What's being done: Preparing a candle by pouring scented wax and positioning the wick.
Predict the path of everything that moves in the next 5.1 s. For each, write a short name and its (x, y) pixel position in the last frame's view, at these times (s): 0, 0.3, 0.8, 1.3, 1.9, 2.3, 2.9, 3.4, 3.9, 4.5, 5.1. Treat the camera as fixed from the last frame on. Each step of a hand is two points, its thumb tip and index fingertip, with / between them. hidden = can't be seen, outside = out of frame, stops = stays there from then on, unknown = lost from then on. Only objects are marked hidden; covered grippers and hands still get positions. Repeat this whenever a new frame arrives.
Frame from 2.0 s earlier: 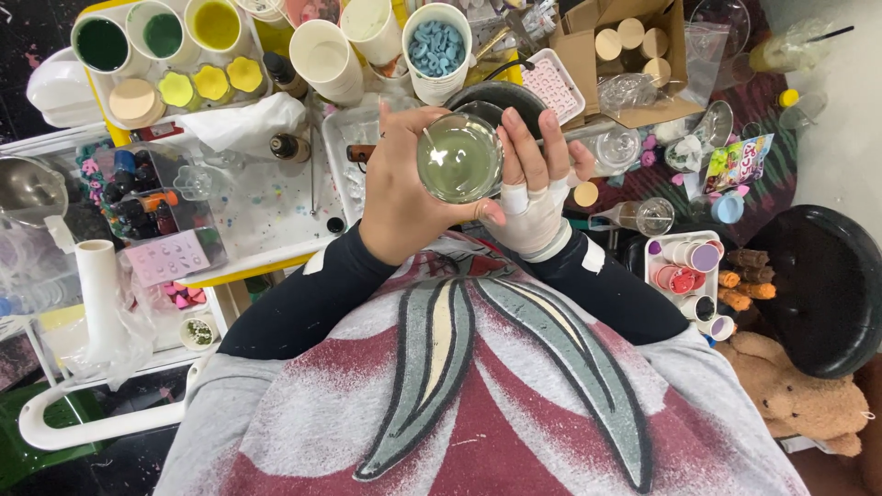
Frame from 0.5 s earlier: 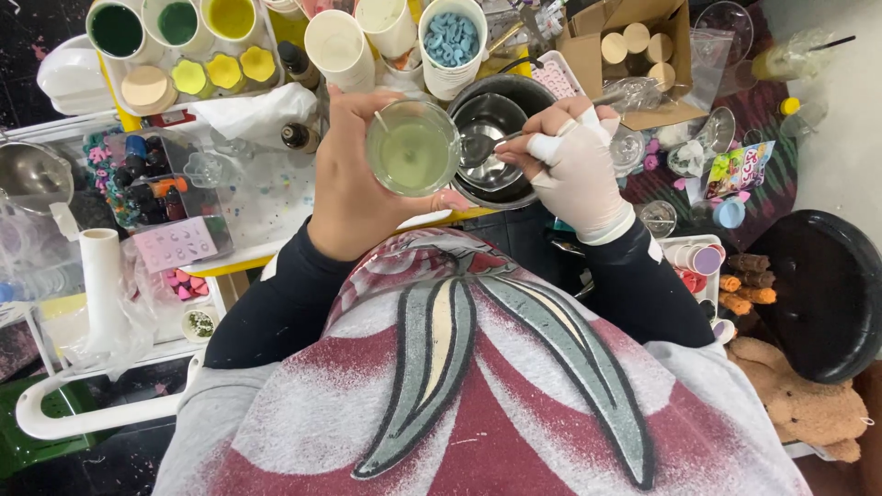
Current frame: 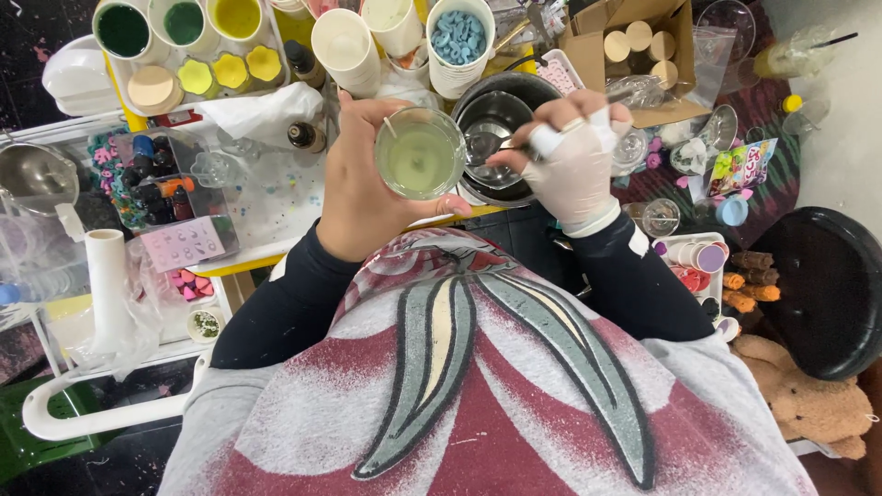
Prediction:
glass candle cup with green wax and wick: (419, 153) (412, 149) (407, 147) (408, 145) (417, 146) (407, 143) (407, 139) (408, 143) (403, 148) (417, 149) (416, 145)
left hand: (469, 210)/(401, 114) (462, 209)/(393, 108) (454, 208)/(387, 101) (455, 210)/(382, 97) (463, 203)/(397, 102) (461, 201)/(385, 100) (456, 198)/(386, 99) (460, 201)/(385, 105) (458, 200)/(380, 108) (468, 205)/(396, 111) (470, 197)/(391, 106)
right hand: (491, 165)/(521, 145) (528, 161)/(650, 77) (533, 169)/(644, 56) (537, 166)/(589, 54) (506, 219)/(530, 141) (508, 215)/(527, 145) (538, 183)/(550, 108) (532, 176)/(514, 96) (520, 181)/(506, 94) (565, 159)/(537, 89) (537, 192)/(527, 111)

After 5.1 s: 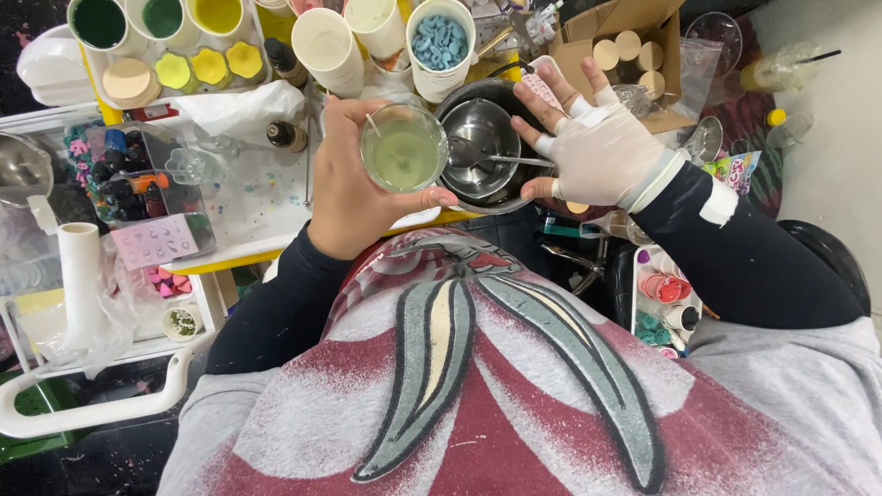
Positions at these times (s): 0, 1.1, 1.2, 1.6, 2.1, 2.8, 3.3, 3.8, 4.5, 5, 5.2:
glass candle cup with green wax and wick: (404, 149) (391, 154) (389, 153) (391, 155) (354, 184) (291, 225) (291, 213) stops
long metal spoon: (535, 161) (535, 161) (535, 161) (535, 161) (535, 161) (495, 144) (543, 153) stops
left hand: (457, 202)/(379, 108) (443, 206)/(369, 113) (443, 206)/(367, 112) (444, 205)/(367, 113) (414, 226)/(331, 145) (339, 223)/(268, 211) (338, 212)/(269, 201) (334, 222)/(254, 192) (290, 264)/(228, 242) (285, 259)/(239, 244) (291, 253)/(243, 236)
right hand: (526, 198)/(518, 117) (506, 146)/(529, 127) (505, 140)/(525, 123) (519, 110)/(510, 110) (510, 118)/(516, 93) (508, 144)/(510, 146) (462, 219)/(462, 211) (426, 231)/(430, 221) (421, 207)/(431, 204) (429, 206)/(434, 197) (430, 204)/(439, 200)

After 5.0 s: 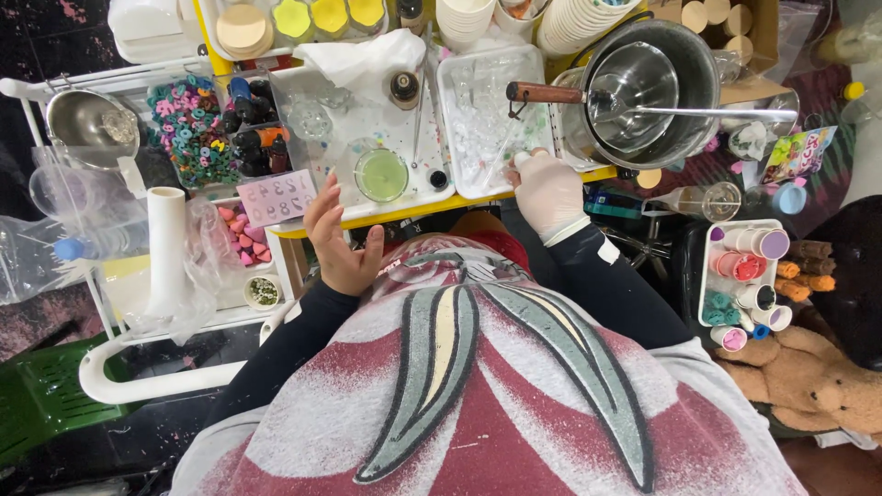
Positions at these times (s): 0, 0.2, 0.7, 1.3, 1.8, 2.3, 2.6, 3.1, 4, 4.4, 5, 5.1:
glass candle cup with green wax and wick: (382, 175) (382, 175) (382, 175) (375, 176) (375, 177) (377, 179) (377, 178) (378, 176) (388, 184) (429, 190) (520, 95) (517, 87)
clear gel wax chunk: hidden hidden hidden hidden hidden hidden hidden hidden (506, 193) (545, 195) (583, 41) (584, 35)
left hand: (376, 223)/(340, 205) (378, 218)/(338, 198) (393, 205)/(346, 171) (401, 198)/(335, 152) (400, 198)/(338, 153) (401, 199)/(340, 154) (403, 200)/(342, 153) (406, 196)/(346, 151) (412, 197)/(371, 159) (451, 210)/(414, 153) (525, 162)/(523, 41) (518, 159)/(523, 19)
right hand: (512, 174)/(518, 166) (515, 173)/(524, 169) (509, 176)/(522, 175) (513, 172)/(523, 165) (503, 172)/(509, 170) (510, 180)/(518, 167) (504, 180)/(515, 176) (510, 176)/(514, 166) (517, 189)/(502, 178) (552, 195)/(541, 177) (580, 66)/(570, 10) (569, 64)/(545, 14)

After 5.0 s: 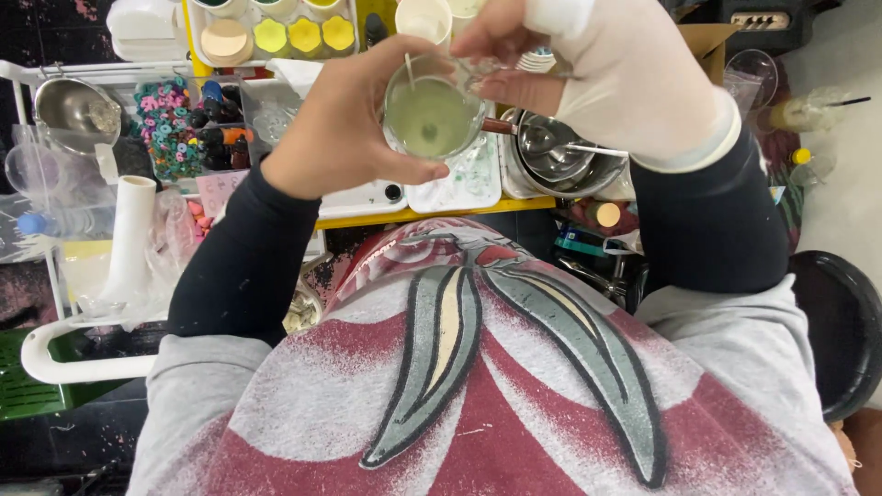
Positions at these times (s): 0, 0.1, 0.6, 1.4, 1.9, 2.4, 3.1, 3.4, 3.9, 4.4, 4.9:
glass candle cup with green wax and wick: (433, 110) (431, 104) (428, 99) (431, 109) (428, 111) (424, 117) (375, 122) (320, 136) (312, 161) stops
clear gel wax chunk: (475, 72) (471, 66) (441, 110) hidden hidden hidden hidden hidden hidden hidden hidden
left hand: (443, 171)/(441, 69) (437, 167)/(442, 52) (437, 166)/(449, 50) (443, 165)/(440, 56) (434, 164)/(448, 42) (436, 168)/(448, 66) (401, 173)/(383, 77) (354, 175)/(312, 95) (345, 196)/(303, 121) stops
right hand: (475, 92)/(464, 46) (461, 87)/(441, 46) (444, 127)/(429, 104) (432, 205)/(418, 109) (455, 208)/(423, 73) (468, 241)/(412, 106) (513, 185)/(519, 165) (430, 195)/(431, 187) (417, 188)/(418, 178) (412, 191)/(407, 177) (401, 196)/(399, 179)

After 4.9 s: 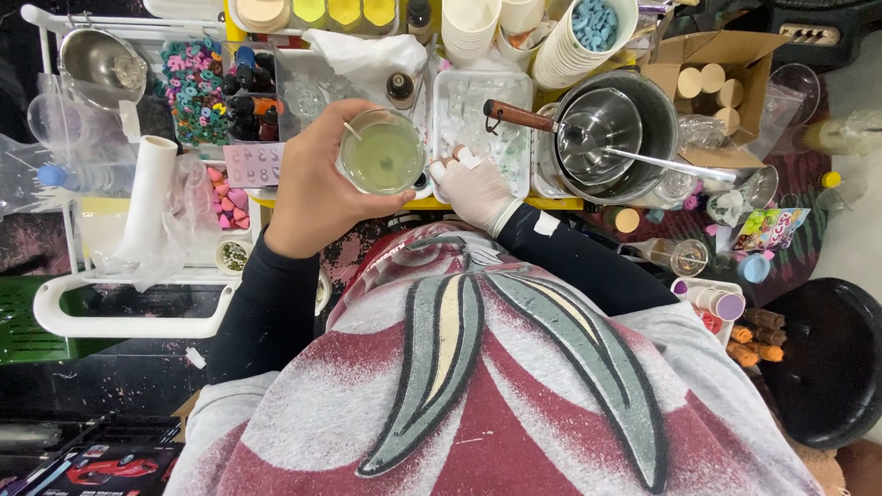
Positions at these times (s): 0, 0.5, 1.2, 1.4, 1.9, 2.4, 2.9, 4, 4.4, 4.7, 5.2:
glass candle cup with green wax and wick: (382, 152) (382, 148) (385, 121) (395, 120) (422, 131) (482, 161) (484, 173) (438, 162) (372, 162) (362, 175) (349, 160)
clear gel wax chunk: hidden hidden (453, 168) (459, 175) (570, 125) (511, 138) (493, 164) hidden hidden hidden hidden
left hand: (410, 192)/(377, 113) (410, 189)/(380, 107) (403, 186)/(403, 68) (412, 184)/(413, 71) (442, 186)/(434, 87) (490, 208)/(493, 113) (497, 219)/(502, 122) (458, 205)/(442, 117) (403, 195)/(368, 118) (388, 217)/(362, 129) (367, 218)/(373, 114)
right hand: (440, 188)/(439, 171) (446, 184)/(439, 171) (462, 181)/(450, 161) (467, 184)/(460, 164) (574, 126)/(587, 85) (500, 159)/(508, 111) (501, 181)/(497, 154) (505, 209)/(507, 195) (463, 171)/(457, 148) (449, 156)/(442, 130) (443, 161)/(434, 139)

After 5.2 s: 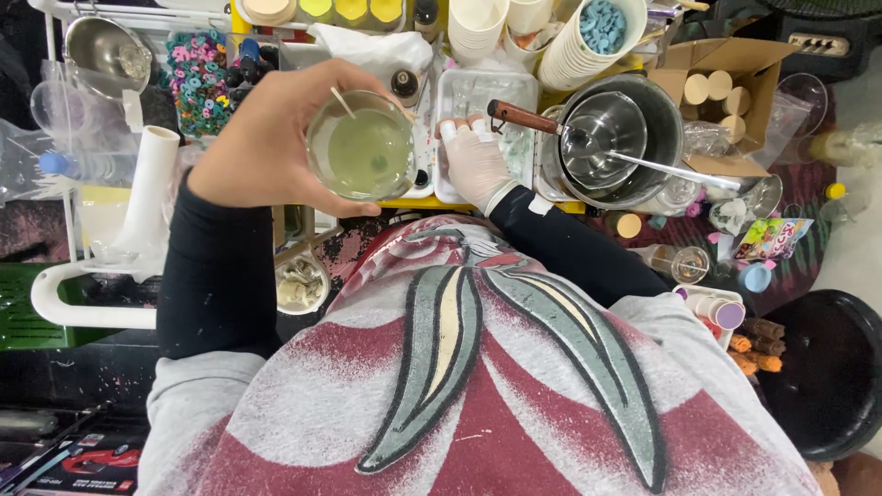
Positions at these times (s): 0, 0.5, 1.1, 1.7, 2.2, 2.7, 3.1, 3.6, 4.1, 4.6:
glass candle cup with green wax and wick: (361, 146) (360, 121) (390, 113) (459, 148) (473, 165) (478, 165) (478, 159) (389, 146) (366, 150) (373, 147)
clear gel wax chunk: hidden hidden hidden (508, 152) (469, 168) hidden hidden hidden hidden hidden
left hand: (376, 206)/(387, 101) (374, 190)/(386, 73) (416, 173)/(396, 74) (475, 192)/(464, 98) (500, 193)/(494, 118) (503, 208)/(491, 118) (488, 202)/(480, 108) (423, 186)/(384, 94) (400, 182)/(355, 106) (406, 184)/(362, 104)
right hand: (451, 158)/(443, 135) (446, 153)/(441, 132) (454, 177)/(448, 165) (505, 154)/(523, 114) (464, 179)/(468, 143) (489, 165)/(487, 142) (643, 183)/(678, 141) (466, 210)/(466, 197) (449, 176)/(451, 147) (457, 171)/(448, 153)

